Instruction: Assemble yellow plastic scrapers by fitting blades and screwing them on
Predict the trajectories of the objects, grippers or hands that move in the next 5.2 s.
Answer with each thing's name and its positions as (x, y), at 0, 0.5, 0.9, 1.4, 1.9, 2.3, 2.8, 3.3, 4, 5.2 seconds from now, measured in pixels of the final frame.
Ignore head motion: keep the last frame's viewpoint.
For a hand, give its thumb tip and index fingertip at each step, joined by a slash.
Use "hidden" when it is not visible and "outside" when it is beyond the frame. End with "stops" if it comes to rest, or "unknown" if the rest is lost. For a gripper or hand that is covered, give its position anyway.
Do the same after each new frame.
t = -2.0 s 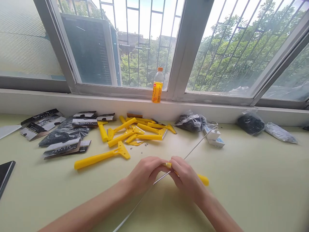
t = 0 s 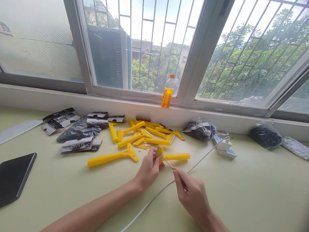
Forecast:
right hand: (177, 175)/(172, 171) (176, 174)/(172, 170) (176, 174)/(172, 171) (175, 172)/(173, 175) (176, 174)/(178, 180) (177, 175)/(178, 179) (178, 172)/(181, 179) (180, 170)/(182, 181) (178, 172)/(179, 177) (177, 172)/(180, 182)

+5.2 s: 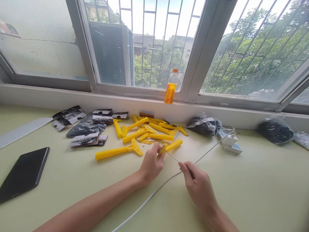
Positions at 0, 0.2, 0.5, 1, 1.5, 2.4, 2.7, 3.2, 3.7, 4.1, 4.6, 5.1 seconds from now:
small screwdriver: (181, 164) (181, 164) (182, 165) (180, 162) (177, 165) (176, 166) (176, 165) (177, 166) (175, 164) (175, 164) (179, 162) (193, 150)
left hand: (165, 153)/(161, 154) (166, 153)/(161, 154) (166, 154)/(161, 155) (165, 154)/(160, 154) (166, 153)/(160, 154) (166, 154)/(161, 154) (166, 156)/(162, 155) (166, 156)/(162, 157) (166, 157)/(162, 156) (166, 158)/(162, 157) (168, 151)/(165, 153) (173, 165)/(171, 157)
right hand: (180, 165)/(183, 174) (180, 165)/(182, 172) (181, 163)/(182, 173) (180, 165)/(180, 170) (179, 170)/(177, 167) (174, 167)/(177, 172) (174, 166)/(176, 176) (178, 163)/(176, 170) (173, 164)/(174, 171) (177, 161)/(174, 165) (176, 165)/(173, 158) (194, 157)/(192, 152)

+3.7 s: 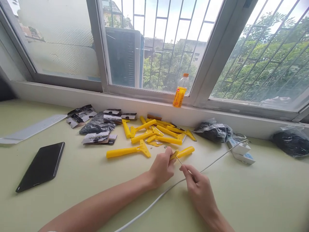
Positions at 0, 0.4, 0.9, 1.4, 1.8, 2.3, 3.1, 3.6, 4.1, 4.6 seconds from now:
yellow plastic scraper: (181, 155) (181, 154) (180, 153) (182, 151) (186, 158) stops
small screwdriver: (184, 168) (184, 168) (188, 166) (202, 156) (196, 158) (196, 160) stops
left hand: (174, 160)/(171, 159) (175, 161)/(170, 160) (177, 155)/(173, 156) (181, 168)/(179, 160) (186, 176)/(183, 167) (187, 175)/(182, 165) (164, 151)/(163, 156) (175, 160)/(176, 163) (173, 160)/(171, 161) (174, 161)/(173, 161)
right hand: (182, 168)/(182, 175) (188, 165)/(182, 169) (186, 169)/(182, 162) (204, 162)/(201, 157) (198, 162)/(194, 158) (197, 163)/(195, 162) (194, 162)/(189, 162) stops

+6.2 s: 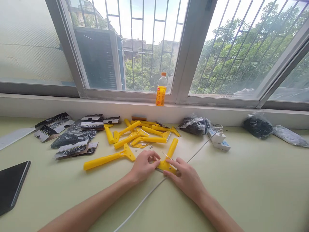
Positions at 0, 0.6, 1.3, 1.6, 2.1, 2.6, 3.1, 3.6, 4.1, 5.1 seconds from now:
small screwdriver: (175, 164) (177, 164) (178, 166) (177, 167) (176, 166) (176, 164) (180, 151) (160, 147) (160, 149) (163, 149)
left hand: (160, 162)/(160, 162) (160, 171)/(163, 171) (161, 173)/(161, 174) (160, 171)/(160, 174) (159, 172)/(159, 172) (154, 163)/(157, 165) (156, 164)/(156, 167) stops
right hand: (166, 171)/(165, 163) (165, 172)/(166, 162) (166, 169)/(175, 173) (166, 173)/(173, 172) (166, 171)/(170, 170) (165, 166)/(168, 163) (178, 157)/(177, 154) (158, 147)/(156, 150) (158, 148)/(157, 150) (162, 148)/(161, 150)

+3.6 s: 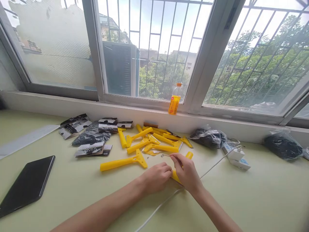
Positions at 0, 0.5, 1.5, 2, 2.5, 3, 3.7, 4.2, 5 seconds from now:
yellow plastic scraper: (182, 169) (181, 169) (182, 168) (182, 168) (174, 154) (179, 163) stops
small screwdriver: (174, 157) (174, 158) (177, 158) (180, 159) (192, 159) (185, 169) (183, 170) stops
tiny metal screw: (162, 155) (162, 155) (161, 155) (167, 157) (175, 150) (168, 162) hidden hidden hidden
left hand: (168, 177)/(167, 179) (169, 178)/(167, 179) (169, 175)/(169, 179) (168, 175)/(170, 179) (170, 164)/(167, 165) (167, 166)/(167, 166) (167, 166)/(167, 167) (170, 167)/(168, 167) (171, 166)/(169, 168)
right hand: (172, 157)/(169, 158) (172, 157)/(170, 159) (176, 157)/(174, 159) (179, 158)/(177, 160) (195, 161)/(192, 159) (186, 171)/(183, 170) (183, 173)/(180, 171) stops

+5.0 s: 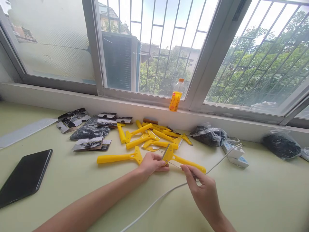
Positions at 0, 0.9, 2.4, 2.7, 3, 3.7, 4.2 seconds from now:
small screwdriver: (184, 169) (183, 170) (176, 175) (176, 172) (176, 173) stops
right hand: (185, 169)/(181, 168) (182, 172)/(180, 167) (174, 181)/(169, 169) (179, 182)/(172, 169) (178, 180)/(173, 172) (178, 181)/(173, 175) (179, 182)/(170, 174)

